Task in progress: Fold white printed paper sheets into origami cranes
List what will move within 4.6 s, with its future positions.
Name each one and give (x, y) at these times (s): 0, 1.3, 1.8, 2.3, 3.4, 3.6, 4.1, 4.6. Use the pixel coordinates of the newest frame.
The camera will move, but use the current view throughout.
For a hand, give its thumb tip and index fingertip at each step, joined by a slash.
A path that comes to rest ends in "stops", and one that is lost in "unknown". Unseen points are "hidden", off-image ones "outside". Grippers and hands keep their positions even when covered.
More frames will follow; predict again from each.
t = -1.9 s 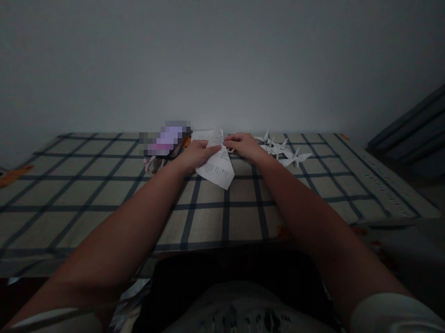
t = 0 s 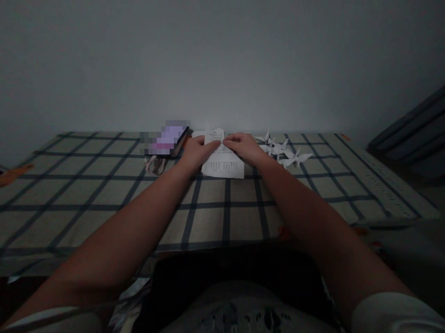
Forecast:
white printed paper sheet: (221, 160) (222, 160) (224, 160) (223, 160) (223, 158) (223, 159) (221, 158) (197, 137)
left hand: (220, 143)/(218, 144) (215, 137)/(213, 140) (196, 125)/(198, 126) (219, 143)/(217, 141) (199, 124)/(200, 130) (219, 139)/(217, 141) (220, 140)/(216, 144) (185, 115)/(183, 124)

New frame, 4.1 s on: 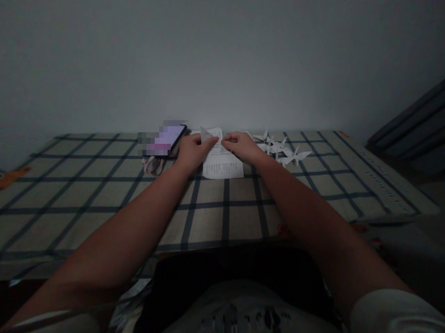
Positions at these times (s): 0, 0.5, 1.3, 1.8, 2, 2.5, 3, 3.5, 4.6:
white printed paper sheet: (220, 157) (195, 137) (217, 127) (217, 126) (216, 133) (209, 138) (212, 140) stops
left hand: (218, 139)/(215, 144) (182, 114)/(180, 124) (197, 133)/(192, 123) (195, 120)/(205, 126) (209, 130)/(213, 135) (203, 134)/(201, 125) unknown
right hand: (222, 143)/(222, 146) (224, 144)/(225, 147) (235, 125)/(228, 120) (235, 117)/(239, 130) (233, 121)/(236, 132) (231, 134)/(227, 130) (236, 133)/(227, 130) (224, 135)/(224, 135) (226, 132)/(225, 133)

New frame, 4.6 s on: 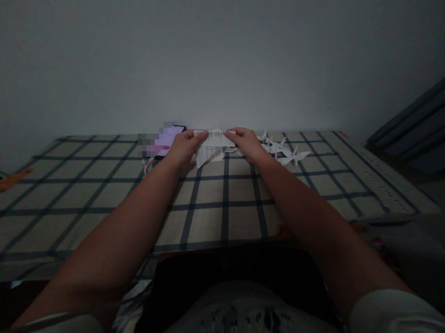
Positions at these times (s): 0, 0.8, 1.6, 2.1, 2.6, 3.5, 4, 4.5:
left hand: (209, 134)/(209, 137) (201, 125)/(204, 134) (212, 138)/(209, 137) (217, 142)/(215, 143) (207, 135)/(205, 136) (210, 136)/(206, 136) (199, 131)/(200, 130) (197, 122)/(208, 136)
right hand: (224, 132)/(223, 134) (226, 130)/(225, 135) (222, 136)/(222, 139) (219, 140)/(220, 142) (227, 133)/(227, 136) (219, 137)/(219, 140) (226, 131)/(226, 133) (227, 133)/(224, 131)

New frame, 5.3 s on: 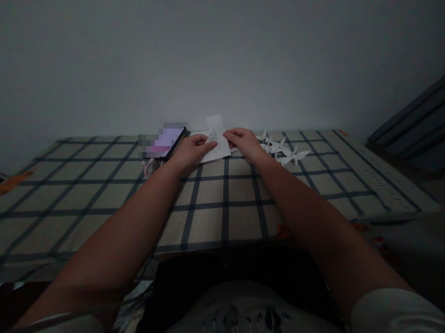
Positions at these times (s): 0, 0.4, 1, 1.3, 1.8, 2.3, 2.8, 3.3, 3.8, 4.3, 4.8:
white printed paper sheet: (217, 143) (216, 150) (214, 154) (214, 153) (216, 154) (211, 155) (210, 155) (211, 165) (212, 164) (216, 171) (216, 173)
right hand: (223, 134)/(223, 136) (222, 137)/(224, 141) (225, 135)/(226, 141) (225, 135)/(226, 139) (226, 135)/(229, 140) (226, 131)/(224, 130) (226, 137)/(222, 134) (219, 142)/(220, 143) (219, 142)/(219, 142) (219, 145)/(218, 146) (219, 147)/(219, 148)

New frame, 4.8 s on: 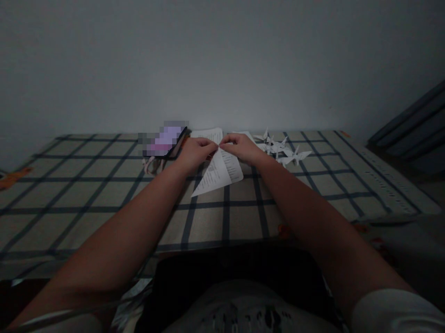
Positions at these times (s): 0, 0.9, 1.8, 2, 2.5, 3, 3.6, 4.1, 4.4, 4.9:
white printed paper sheet: (217, 172) (217, 168) (215, 169) (213, 170) (212, 165) (213, 166) (212, 162) (213, 160) stops
right hand: (221, 146)/(220, 148) (221, 143)/(219, 136) (219, 146)/(218, 146) (218, 145)/(219, 147) (219, 144)/(218, 144) stops

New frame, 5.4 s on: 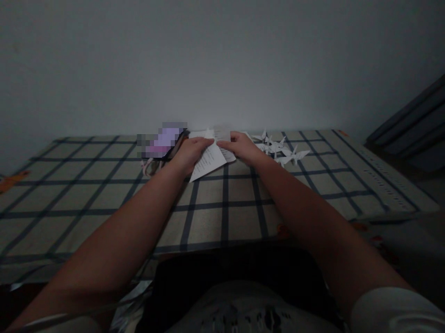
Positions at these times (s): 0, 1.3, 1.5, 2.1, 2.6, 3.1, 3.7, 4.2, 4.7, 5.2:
white printed paper sheet: (210, 158) (210, 154) (210, 153) (206, 151) (207, 149) (204, 145) (199, 140) (199, 138) (204, 141) (211, 138)
narrow printed paper strip: hidden hidden hidden (220, 127) (218, 127) (224, 124) (236, 101) (231, 134) (233, 142) (232, 148)
left hand: (215, 142)/(214, 146) (216, 145)/(217, 143) (215, 143)/(216, 141) (215, 143)/(216, 139) (216, 146)/(217, 139) (215, 143)/(215, 136) (209, 139)/(208, 133) (207, 138)/(206, 132) (212, 142)/(211, 136) (210, 139)/(201, 125)
right hand: (217, 143)/(216, 142) (218, 141)/(218, 143) (218, 143)/(217, 143) (218, 142)/(217, 142) (219, 141)/(218, 141) (220, 140)/(219, 141) (230, 123)/(232, 131) (235, 137)/(239, 144) (238, 137)/(236, 132) (223, 133)/(226, 138)

